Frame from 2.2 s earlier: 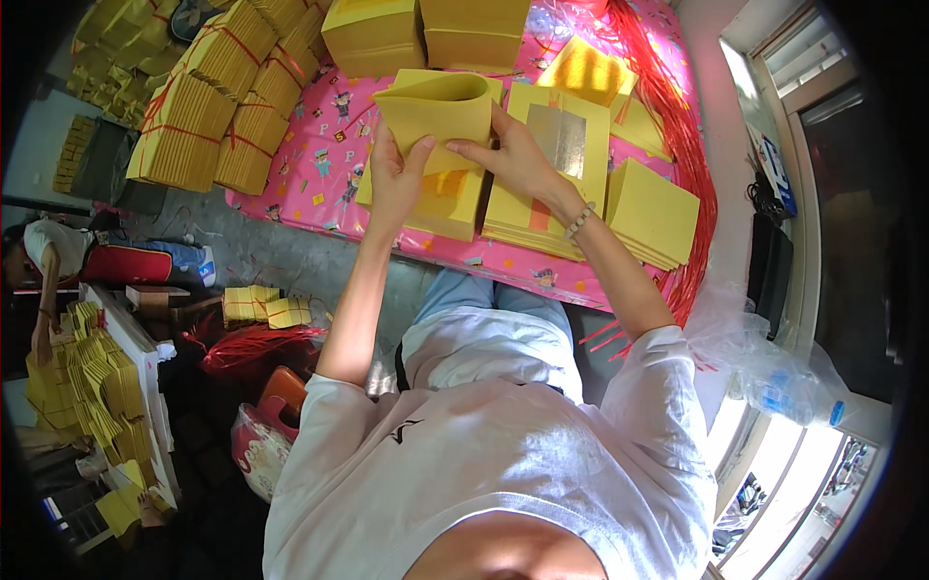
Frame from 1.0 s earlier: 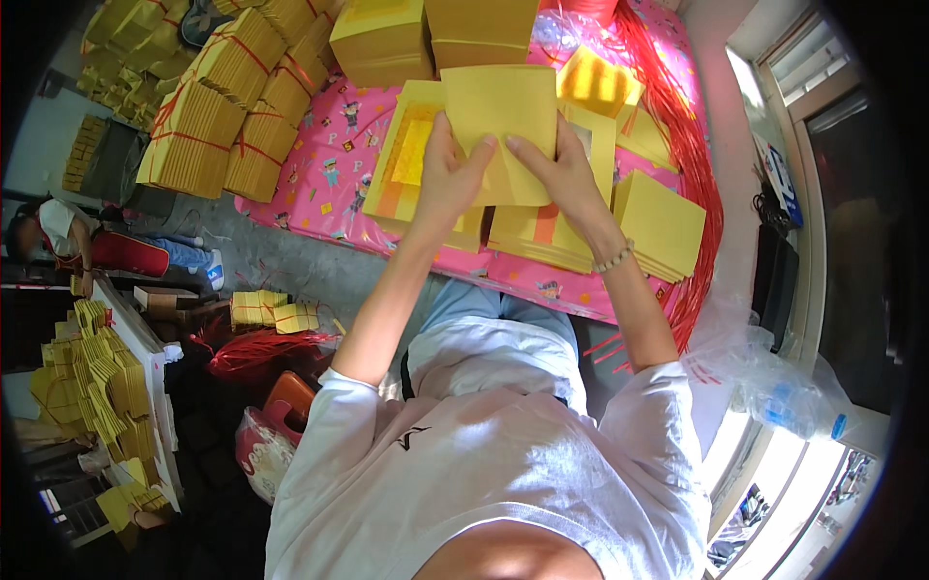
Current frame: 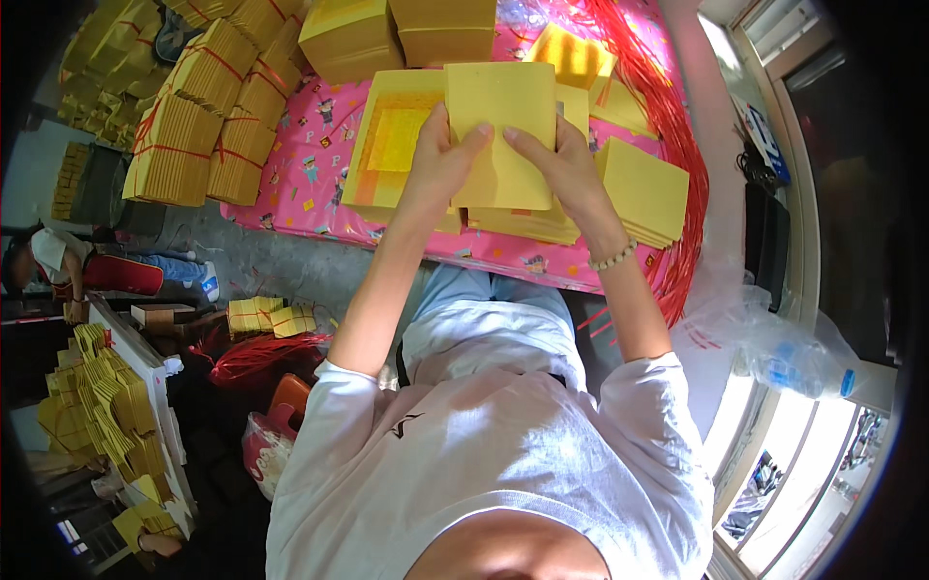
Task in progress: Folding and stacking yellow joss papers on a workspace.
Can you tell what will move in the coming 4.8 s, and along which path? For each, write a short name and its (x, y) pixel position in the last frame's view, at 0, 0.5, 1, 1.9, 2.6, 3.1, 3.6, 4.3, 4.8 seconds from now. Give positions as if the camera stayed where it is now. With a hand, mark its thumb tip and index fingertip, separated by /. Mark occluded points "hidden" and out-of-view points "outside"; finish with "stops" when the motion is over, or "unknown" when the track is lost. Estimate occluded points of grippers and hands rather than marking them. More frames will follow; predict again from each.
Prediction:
bunch of yellow joss paper: (501, 130) (503, 140) (513, 171) (508, 189) (521, 180) (528, 182) (557, 250) (648, 186) (632, 197)
left hand: (490, 125)/(481, 103) (495, 133)/(486, 111) (502, 168)/(493, 135) (499, 181)/(494, 150) (510, 172)/(505, 143) (515, 174)/(510, 141) (547, 233)/(551, 202) (637, 162)/(628, 136) (617, 172)/(615, 146)
right hand: (510, 133)/(508, 113) (517, 131)/(510, 121) (545, 142)/(532, 136) (548, 179)/(537, 190) (551, 214)/(539, 214) (566, 231)/(557, 234) (603, 254)/(595, 248) (679, 211)/(677, 210) (660, 216)/(659, 214)

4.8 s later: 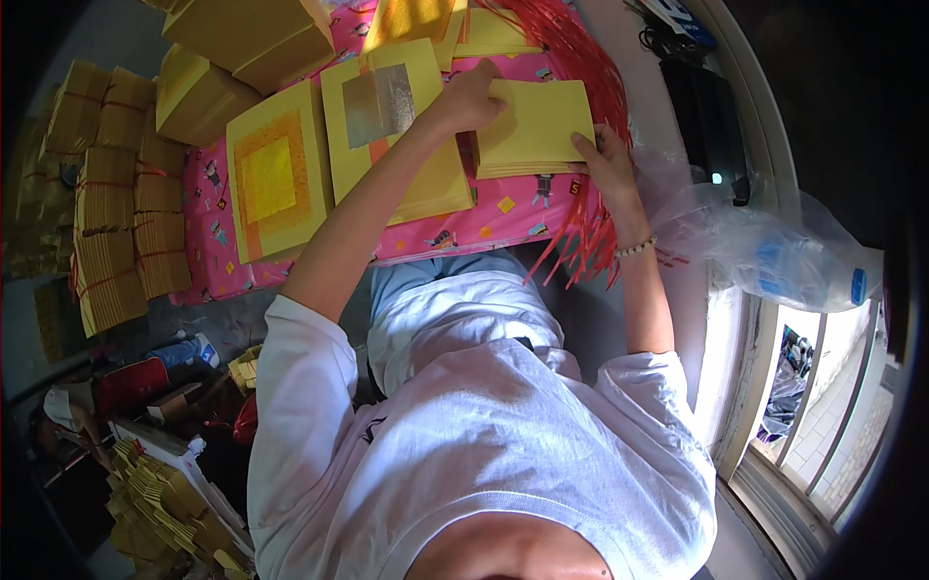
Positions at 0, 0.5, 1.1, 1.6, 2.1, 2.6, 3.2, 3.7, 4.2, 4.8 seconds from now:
left hand: (504, 104)/(495, 77) (498, 114)/(490, 85) (497, 113)/(491, 87) (500, 103)/(500, 69) (400, 202)/(399, 164) (383, 213)/(389, 175) (381, 202)/(392, 181) (381, 197)/(389, 179) (383, 198)/(389, 179) (399, 195)/(393, 162)
right hand: (574, 132)/(575, 129) (571, 135)/(584, 133) (568, 136)/(582, 136) (576, 133)/(598, 125) (478, 180)/(473, 148) (442, 197)/(420, 172) (430, 182)/(430, 176) (430, 181)/(428, 175) (432, 183)/(430, 177) (421, 181)/(418, 169)

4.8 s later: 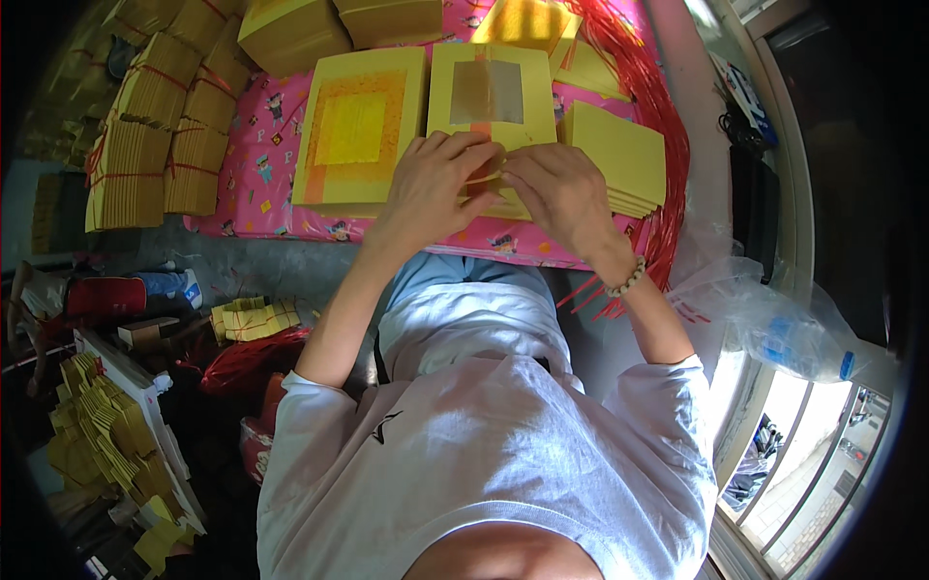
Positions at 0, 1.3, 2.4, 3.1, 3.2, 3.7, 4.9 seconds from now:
bunch of yellow joss paper with silver foil: (489, 110) (505, 130) (383, 101) (411, 100) (417, 100) (457, 108) (481, 126)
left hand: (487, 187)/(492, 154) (443, 137)/(443, 109) (357, 115)/(323, 103) (385, 96)/(377, 75) (392, 94)/(384, 73) (431, 96)/(422, 70) (458, 107)/(463, 91)
right hand: (515, 180)/(517, 169) (580, 50)/(525, 30) (401, 126)/(402, 76) (413, 90)/(417, 67) (418, 87)/(422, 68) (470, 87)/(463, 74) (493, 106)/(484, 98)

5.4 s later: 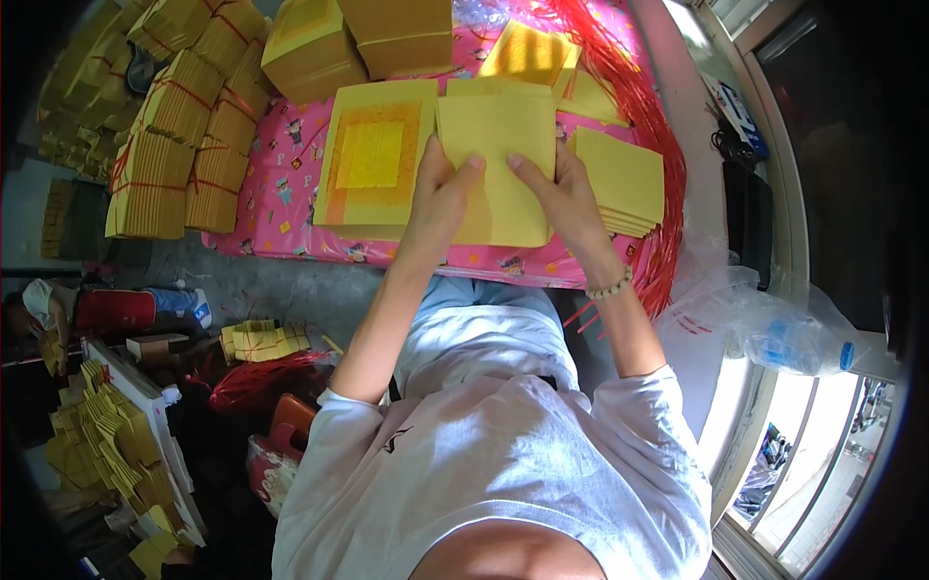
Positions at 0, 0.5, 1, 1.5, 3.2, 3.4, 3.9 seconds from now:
bunch of yellow joss paper with silver foil: (496, 168) (519, 196) (521, 209) (538, 199) (571, 208) (568, 224) (637, 165)
left hand: (483, 155)/(478, 126) (497, 184)/(490, 156) (500, 192)/(498, 162) (520, 176)/(520, 149) (552, 183)/(552, 147) (551, 201)/(552, 169) (602, 129)/(587, 108)
right hand: (513, 158)/(508, 139) (567, 152)/(550, 153) (568, 184)/(554, 187) (564, 199)/(551, 193) (597, 214)/(586, 221) (601, 228)/(593, 225) (664, 189)/(663, 185)

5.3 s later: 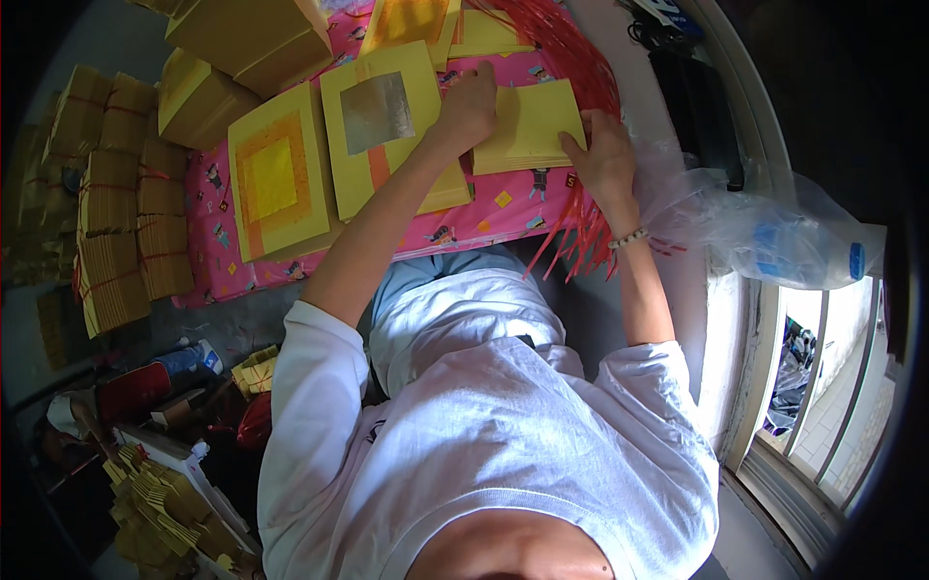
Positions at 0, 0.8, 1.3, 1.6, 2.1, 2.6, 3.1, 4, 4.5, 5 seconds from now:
bunch of yellow joss paper with silver foil: (528, 123) (514, 102) stops
bunch of yellow joss paper with silver foil: (385, 130) (385, 130) (385, 130) (385, 130) (385, 130) (385, 130) (380, 122) (404, 122) (386, 127) (378, 129)
left hand: (484, 107)/(484, 79) (393, 178)/(392, 147) (387, 212)/(393, 177) (385, 207)/(393, 180) (380, 199)/(394, 181) (378, 197)/(393, 179) (403, 200)/(392, 158) (388, 181)/(380, 149) (365, 158)/(343, 130) (349, 140)/(340, 106)
right hand: (569, 133)/(585, 116) (535, 123)/(539, 98) (443, 196)/(419, 165) (435, 185)/(430, 171) (430, 175)/(430, 165) (432, 174)/(429, 167) (426, 172)/(426, 162) (409, 185)/(406, 114) (385, 168)/(385, 115) (370, 129)/(373, 98)

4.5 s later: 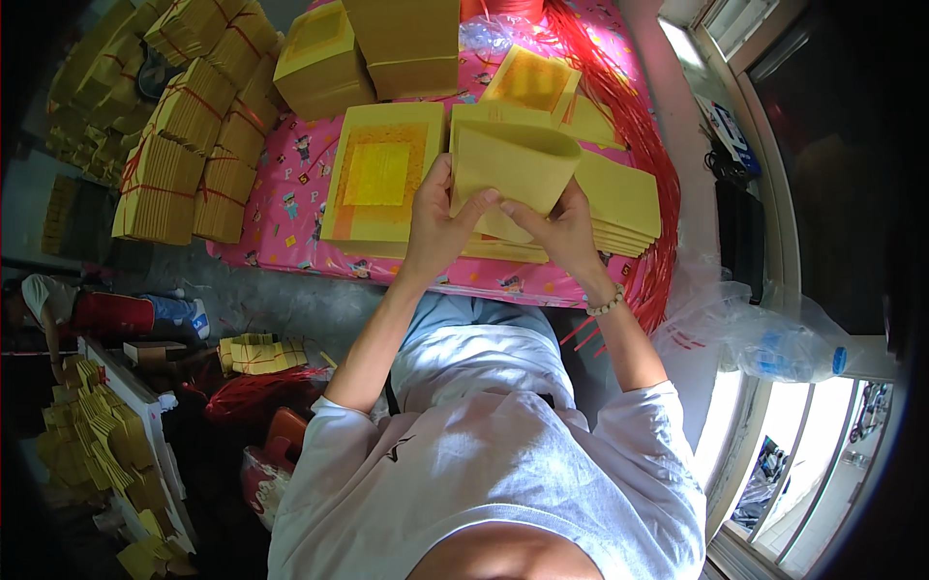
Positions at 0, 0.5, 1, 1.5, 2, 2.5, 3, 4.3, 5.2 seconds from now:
bunch of yellow joss paper with silver foil: (512, 174) (504, 172) (504, 165) (469, 165) (387, 167) (406, 154) (444, 155) (491, 211) (485, 212)
left hand: (495, 193)/(484, 161) (490, 172)/(486, 140) (480, 160)/(480, 137) (441, 168)/(435, 153) (367, 173)/(356, 148) (384, 153)/(383, 134) (420, 140)/(422, 127) (470, 192)/(469, 169) (470, 193)/(471, 170)
right hand: (506, 208)/(519, 164) (508, 170)/(512, 146) (512, 159)/(517, 136) (473, 173)/(480, 136) (395, 178)/(401, 139) (409, 159)/(414, 129) (441, 149)/(440, 134) (533, 163)/(521, 158) (519, 224)/(509, 221)

